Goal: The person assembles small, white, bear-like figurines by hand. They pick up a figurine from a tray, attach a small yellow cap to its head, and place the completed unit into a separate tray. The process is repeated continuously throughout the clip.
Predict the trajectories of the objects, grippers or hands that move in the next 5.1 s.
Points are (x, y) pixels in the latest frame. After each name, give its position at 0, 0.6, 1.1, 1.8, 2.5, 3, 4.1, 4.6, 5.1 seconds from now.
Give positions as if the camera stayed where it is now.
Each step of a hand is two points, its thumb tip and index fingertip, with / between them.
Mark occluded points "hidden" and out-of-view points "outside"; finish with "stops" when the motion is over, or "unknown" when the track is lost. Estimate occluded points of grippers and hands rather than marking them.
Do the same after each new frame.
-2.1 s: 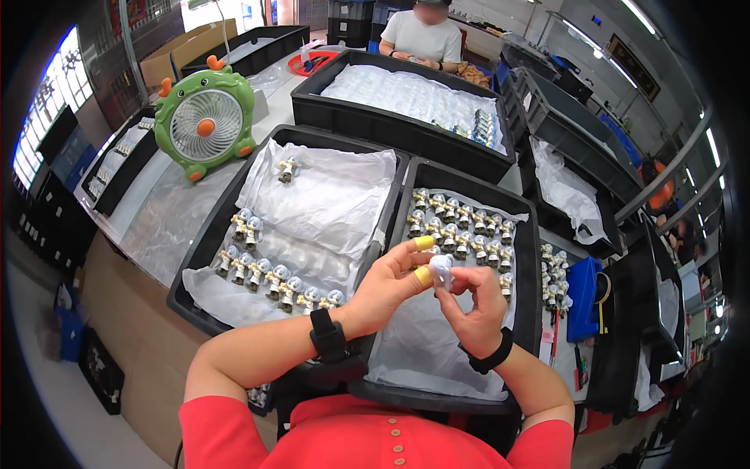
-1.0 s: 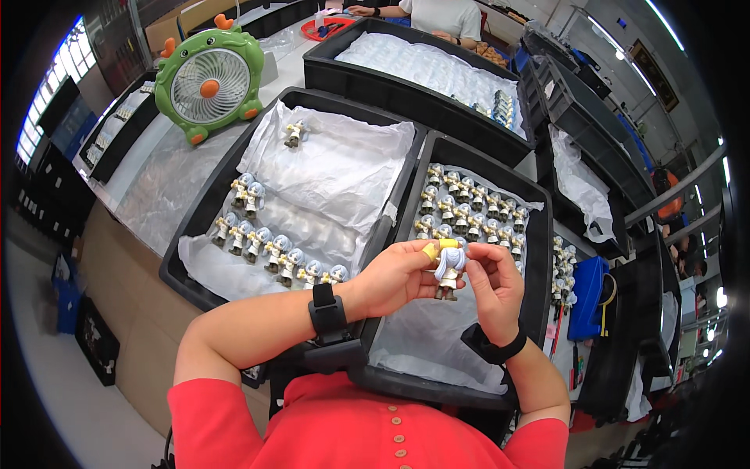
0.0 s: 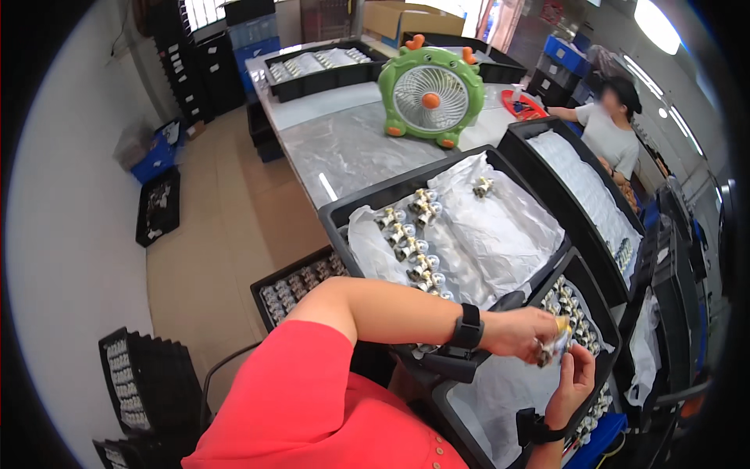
white and gold figurine: (554, 344) (429, 214) (433, 220) stops
white and gold figurine: hidden (543, 342) (543, 342) (535, 340) (551, 340) (540, 338) (545, 334) (575, 328) (584, 328)
left hand: (562, 318)/(563, 329) (424, 221)/(429, 205) (432, 220)/(441, 202) unknown
right hand: (567, 356)/(573, 347) (563, 348)/(566, 341) (572, 346)/(573, 340) (520, 348)/(546, 327) (527, 358)/(567, 326) (515, 357)/(551, 321) (522, 349)/(558, 319) (548, 339)/(589, 321) (560, 336)/(596, 319)

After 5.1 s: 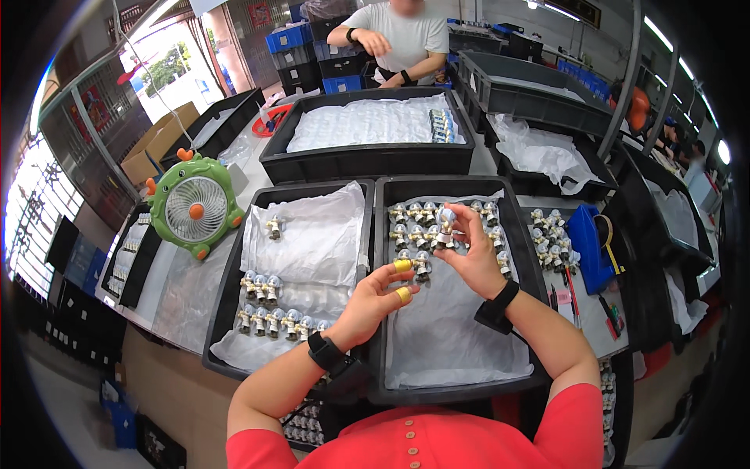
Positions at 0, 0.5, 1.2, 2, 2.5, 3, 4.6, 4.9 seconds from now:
white and gold figurine: (444, 229) (424, 259) (411, 272) (407, 282) (410, 286) (408, 285) (422, 277) (422, 278)
left hand: (409, 291)/(410, 266) (404, 281)/(405, 256) (394, 270)/(402, 252) (391, 267)/(418, 255) (394, 270)/(419, 261) (392, 270)/(416, 259) (413, 294)/(410, 256) (415, 293)/(409, 259)
right hand: (440, 252)/(452, 208) (424, 285)/(429, 235) (420, 299)/(424, 245) (419, 299)/(423, 248) (429, 276)/(423, 253) (433, 273)/(423, 259) (431, 268)/(410, 250) (430, 269)/(409, 257)

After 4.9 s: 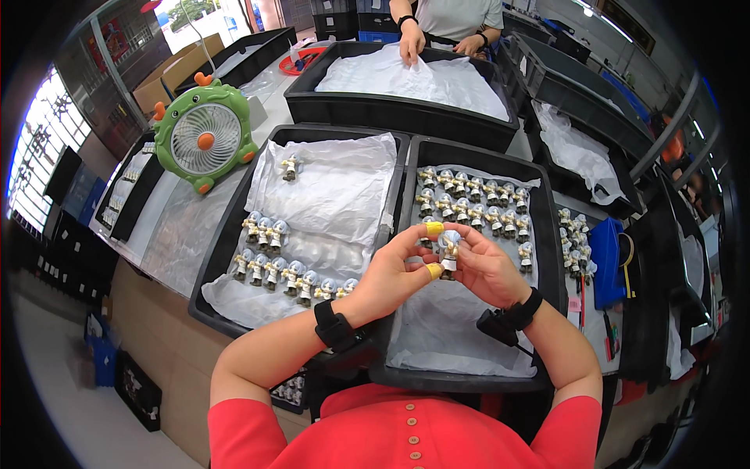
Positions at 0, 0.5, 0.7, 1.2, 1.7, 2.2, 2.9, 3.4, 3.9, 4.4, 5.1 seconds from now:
white and gold figurine: (449, 253) (447, 257) (446, 256) (443, 265) (442, 261) (432, 254) (301, 239) (303, 237) (301, 234) (294, 237) (294, 237)
left hand: (440, 269)/(438, 230) (441, 271)/(436, 238) (440, 271)/(434, 237) (438, 268)/(445, 245) (438, 266)/(442, 245) (431, 257)/(428, 233) (289, 237)/(291, 221) (302, 239)/(297, 222) (300, 233)/(298, 214) (426, 242)/(425, 218) (435, 263)/(434, 227)
right hand: (461, 245)/(439, 227) (459, 247)/(438, 231) (459, 247)/(439, 230) (456, 252)/(438, 234) (453, 252)/(441, 232) (448, 256)/(441, 228) (456, 257)/(448, 233) (469, 240)/(461, 225) (455, 250)/(459, 222) (447, 260)/(451, 223) (440, 283)/(442, 230)

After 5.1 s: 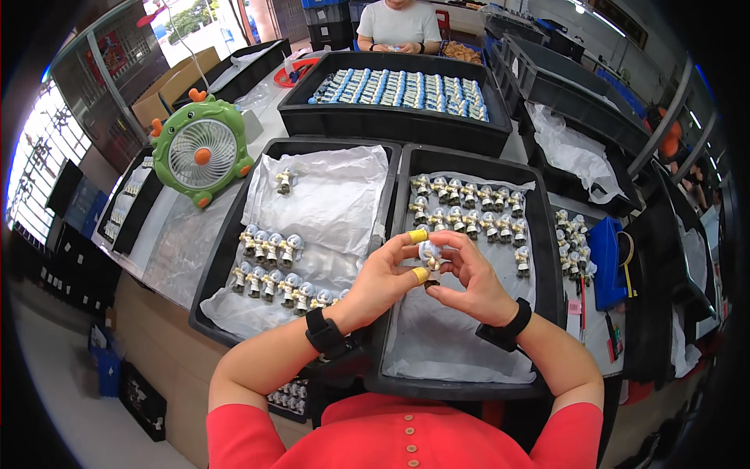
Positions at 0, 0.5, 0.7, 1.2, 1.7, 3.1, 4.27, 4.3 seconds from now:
left hand: (427, 272)/(427, 236) (428, 270)/(426, 236) (426, 268)/(426, 234) (424, 268)/(426, 235) (424, 267)/(425, 236) (414, 263)/(430, 234) (408, 243)/(438, 229) (408, 244)/(438, 229)

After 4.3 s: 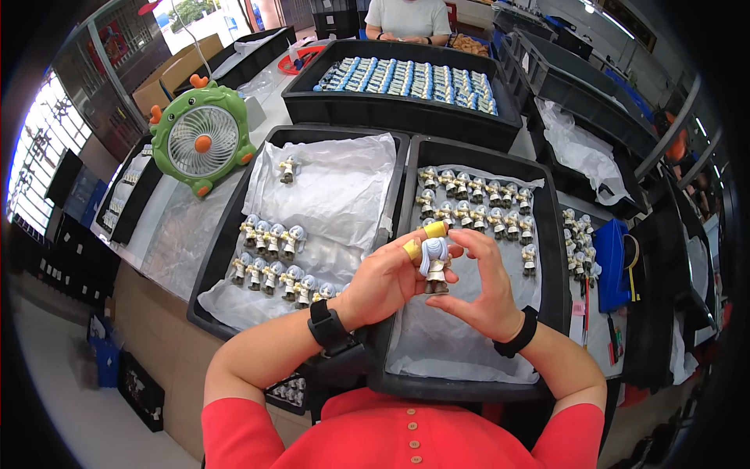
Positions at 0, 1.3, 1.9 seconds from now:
white and gold figurine: (435, 264) (445, 243) (440, 246)
left hand: (417, 240)/(447, 226) (426, 240)/(436, 226) (419, 235)/(431, 228)
right hand: (437, 297)/(456, 237) (460, 268)/(466, 245) (459, 269)/(459, 246)

